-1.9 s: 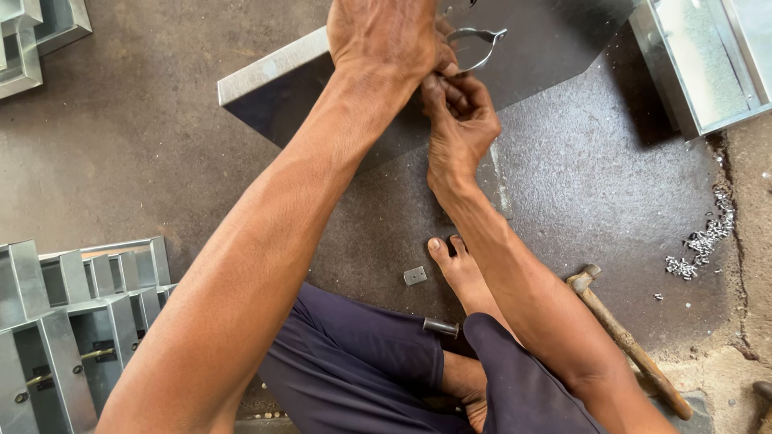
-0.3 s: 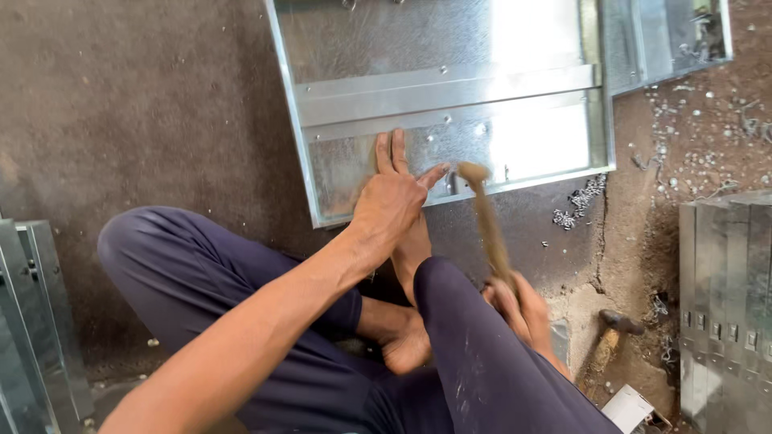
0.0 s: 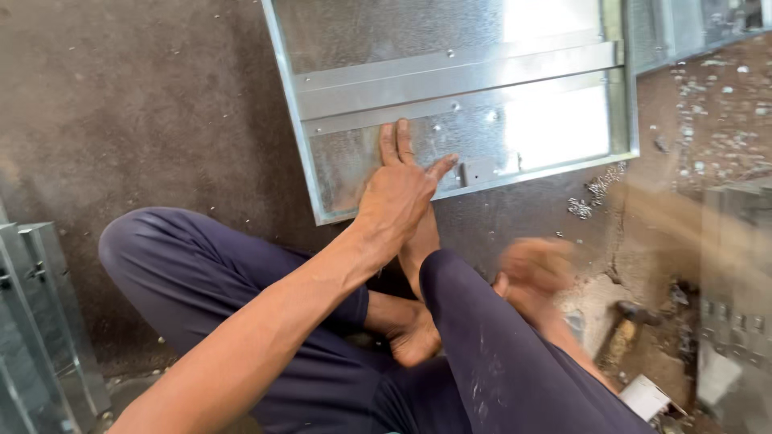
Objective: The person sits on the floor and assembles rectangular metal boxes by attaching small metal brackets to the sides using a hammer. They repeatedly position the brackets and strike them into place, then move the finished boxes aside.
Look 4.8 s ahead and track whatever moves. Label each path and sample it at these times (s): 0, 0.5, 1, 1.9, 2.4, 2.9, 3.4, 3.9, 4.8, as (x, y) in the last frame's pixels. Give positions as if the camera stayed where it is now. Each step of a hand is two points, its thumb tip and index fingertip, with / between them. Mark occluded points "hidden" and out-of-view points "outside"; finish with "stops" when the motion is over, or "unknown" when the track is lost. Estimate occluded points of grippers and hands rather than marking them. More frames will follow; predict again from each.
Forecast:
shallow galvanized metal box lid: (449, 78) (441, 113) (368, 55) (368, 55) (368, 55) (368, 55) (368, 55) (368, 55) (345, 60)
wooden-handled ball-peen hammer: (663, 217) (524, 250) (497, 243) stops
small metal latch bracket: (444, 230) (444, 230) (444, 230) (382, 224) (415, 225) (415, 222) (428, 218) (410, 156) hidden
left hand: (406, 187)/(454, 158) (407, 187)/(458, 149) (343, 164)/(352, 151) (374, 212)/(374, 197) (407, 215)/(404, 191) (417, 232)/(410, 207) (425, 231)/(423, 206) (389, 167)/(403, 153) (350, 157)/(365, 147)
right hand: (498, 264)/(514, 264) (516, 285)/(510, 285) (577, 247)/(582, 240) (474, 236)/(475, 229) (426, 234)/(431, 221) (439, 225)/(437, 212) (432, 218)/(434, 203) (473, 183)/(478, 174) (542, 122)/(548, 104)

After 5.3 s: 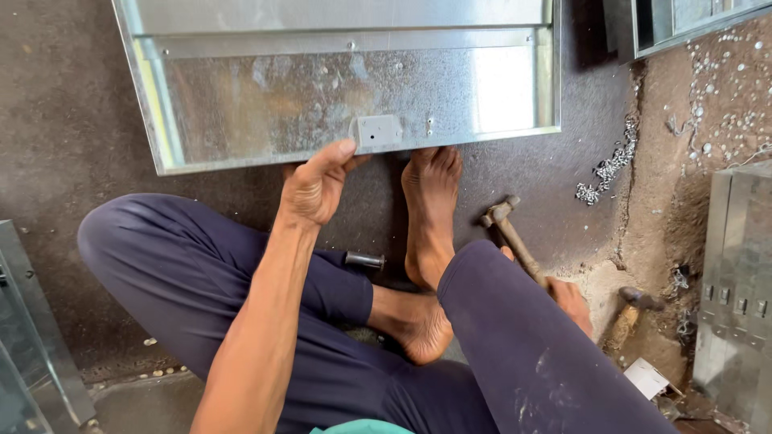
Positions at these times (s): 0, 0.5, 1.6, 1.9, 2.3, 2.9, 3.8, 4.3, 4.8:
shallow galvanized metal box lid: (344, 54) (335, 48) (348, 42) (345, 29) (348, 59) (449, 2) outside hidden hidden
second shallow galvanized metal box lid: (706, 18) (706, 18) (706, 18) (706, 18) (706, 18) (706, 18) (706, 18) (706, 18) outside
wooden-handled ball-peen hammer: (521, 250) (490, 191) (478, 183) (470, 178) (555, 270) (526, 271) stops
left hand: (343, 154)/(351, 145) (342, 157)/(345, 142) (344, 152)/(341, 130) (341, 148)/(347, 132) (345, 159)/(350, 142) (394, 150)/(407, 143) (355, 134)/(351, 105) (531, 203)/(510, 194) (515, 180)/(507, 202)
right hand: (535, 300)/(546, 280) (497, 250)/(496, 239) (535, 242)/(536, 243) (502, 226)/(504, 231) (487, 225)/(492, 235) (560, 276)/(600, 257) outside (768, 152)/(749, 156) (748, 75)/(742, 69)

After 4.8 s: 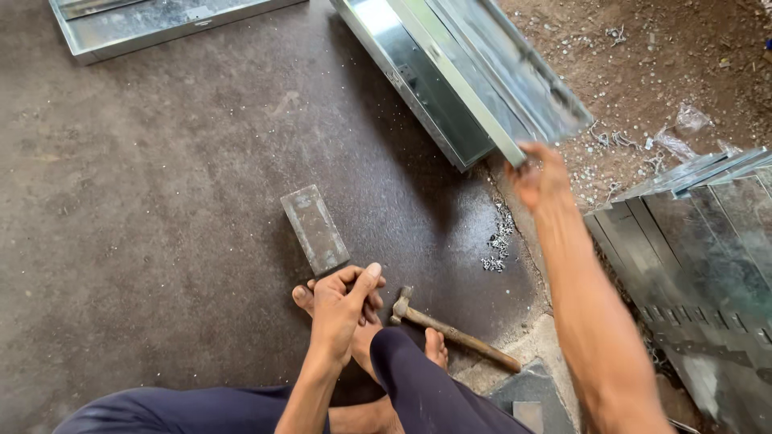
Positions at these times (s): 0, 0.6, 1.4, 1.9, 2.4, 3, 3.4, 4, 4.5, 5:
second shallow galvanized metal box lid: (482, 66) (401, 164) (225, 246) (225, 246) (225, 246) (227, 252) (230, 240) (197, 184) (277, 244) (282, 243)
second curved metal handle: hidden hidden (317, 308) (327, 335) (335, 340) (350, 354) (298, 275) (228, 199) hidden hidden
left hand: (373, 268)/(381, 285) (444, 184)/(438, 146) (297, 327)/(302, 318) (329, 369)/(325, 357) (333, 376)/(331, 361) (268, 366)/(246, 333) (205, 266)/(191, 243) (158, 183)/(136, 141) (288, 325)/(300, 294) (296, 340)/(338, 293)
right hand: (525, 145)/(527, 142) (514, 300)/(510, 280) (461, 225)/(458, 218) (504, 229)/(506, 229) (342, 329)/(336, 320) (370, 323)/(366, 312) (318, 257)/(323, 247) (246, 174)/(251, 167) (366, 261)/(346, 258) (382, 297)/(381, 288)

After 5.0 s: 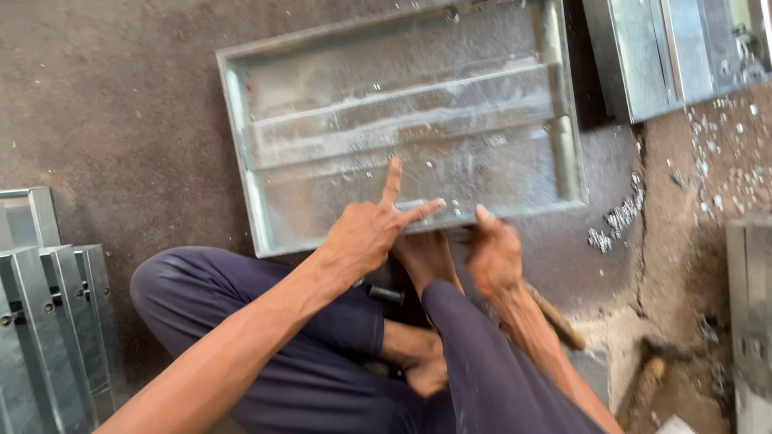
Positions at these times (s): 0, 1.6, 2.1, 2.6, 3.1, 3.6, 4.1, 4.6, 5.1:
second shallow galvanized metal box lid: (404, 127) (390, 135) (425, 40) (424, 11) outside outside (460, 45) (484, 149) (483, 149)
wooden-handled ball-peen hammer: (555, 317) (506, 273) (571, 283) (571, 283) (571, 283) (571, 283) (571, 283) (571, 283) (532, 290)
second curved metal handle: hidden hidden (466, 74) (461, 31) outside (460, 4) hidden hidden hidden
left hand: (379, 233)/(441, 204) (384, 221)/(436, 188) (429, 49)/outside unknown
right hand: (485, 227)/(480, 215) (520, 302)/(514, 301) (599, 239)/(606, 233) (511, 141)/(508, 140) (396, 39)/(394, 27) (396, 41)/(405, 28) (423, 117)/(420, 102) (490, 239)/(482, 216) (518, 285)/(543, 269)

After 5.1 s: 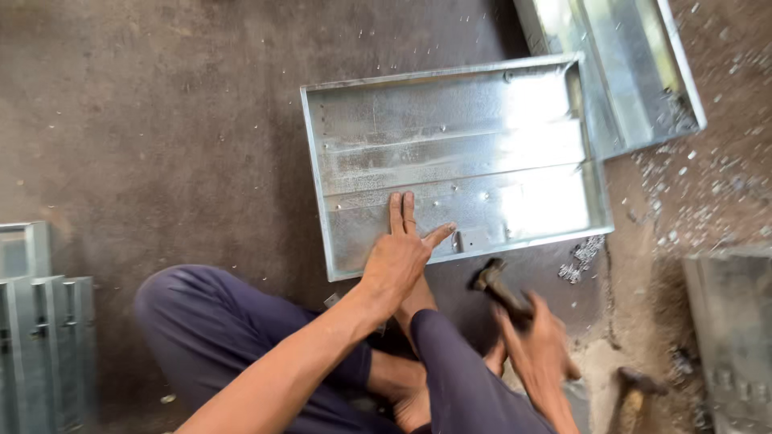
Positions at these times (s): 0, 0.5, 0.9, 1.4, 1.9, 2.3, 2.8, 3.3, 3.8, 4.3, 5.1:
second shallow galvanized metal box lid: (456, 166) (449, 142) (452, 151) (457, 139) (425, 121) (333, 135) stops
wooden-handled ball-peen hammer: (513, 301) (506, 271) (478, 229) (663, 329) (552, 311) (540, 323) stops
second small metal latch bracket: (333, 300) (333, 300) (333, 300) (333, 300) (333, 300) (333, 300) (353, 276) (392, 277) (404, 282) (409, 286) (426, 272)
left hand: (411, 231)/(458, 208) (413, 248)/(454, 209) (403, 235)/(451, 209) (414, 257)/(451, 217) (349, 213)/(383, 184) (337, 278)/(343, 257) (345, 281)/(352, 263) (387, 274)/(390, 265) (396, 281)/(402, 276) (400, 285)/(405, 287) (432, 277)/(429, 265)
right hand: (500, 298)/(523, 281) (508, 336)/(515, 325) (501, 274)/(500, 293) (522, 298)/(539, 304) (572, 341)/(574, 339) (588, 261)/(592, 258) (587, 258)/(587, 249) (477, 278)/(478, 269) (414, 281)/(416, 267) (418, 283)/(420, 272) (452, 275)/(449, 266)

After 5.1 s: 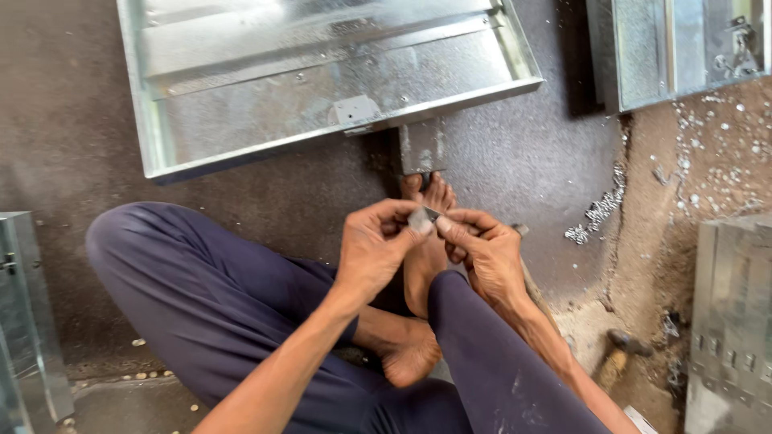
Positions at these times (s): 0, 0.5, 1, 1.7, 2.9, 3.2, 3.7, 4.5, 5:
second shallow galvanized metal box lid: (323, 60) (323, 60) (323, 60) (338, 30) (347, 73) (358, 69) (352, 71) (346, 73) (686, 86)
wooden-handled ball-peen hammer: (534, 287) (534, 287) (534, 287) (534, 287) (502, 219) (466, 182) (652, 307) (493, 217) hidden
second small metal latch bracket: (422, 219) (421, 195) (432, 161) (427, 146) hidden hidden hidden hidden hidden
left hand: (429, 225)/(427, 211) (416, 210)/(412, 190) (418, 167)/(424, 150) (348, 110)/(357, 101) (373, 174)/(369, 152) (379, 169)/(370, 145) (375, 169)/(369, 148) (373, 175)/(365, 153) (590, 228)/(602, 171)
right hand: (448, 225)/(446, 214) (426, 210)/(422, 196) (455, 177)/(468, 162) (523, 80)/(524, 72) (506, 278)/(505, 266) (484, 241)/(485, 256) (449, 184)/(451, 181) (494, 263)/(496, 256) (623, 313)/(674, 298)

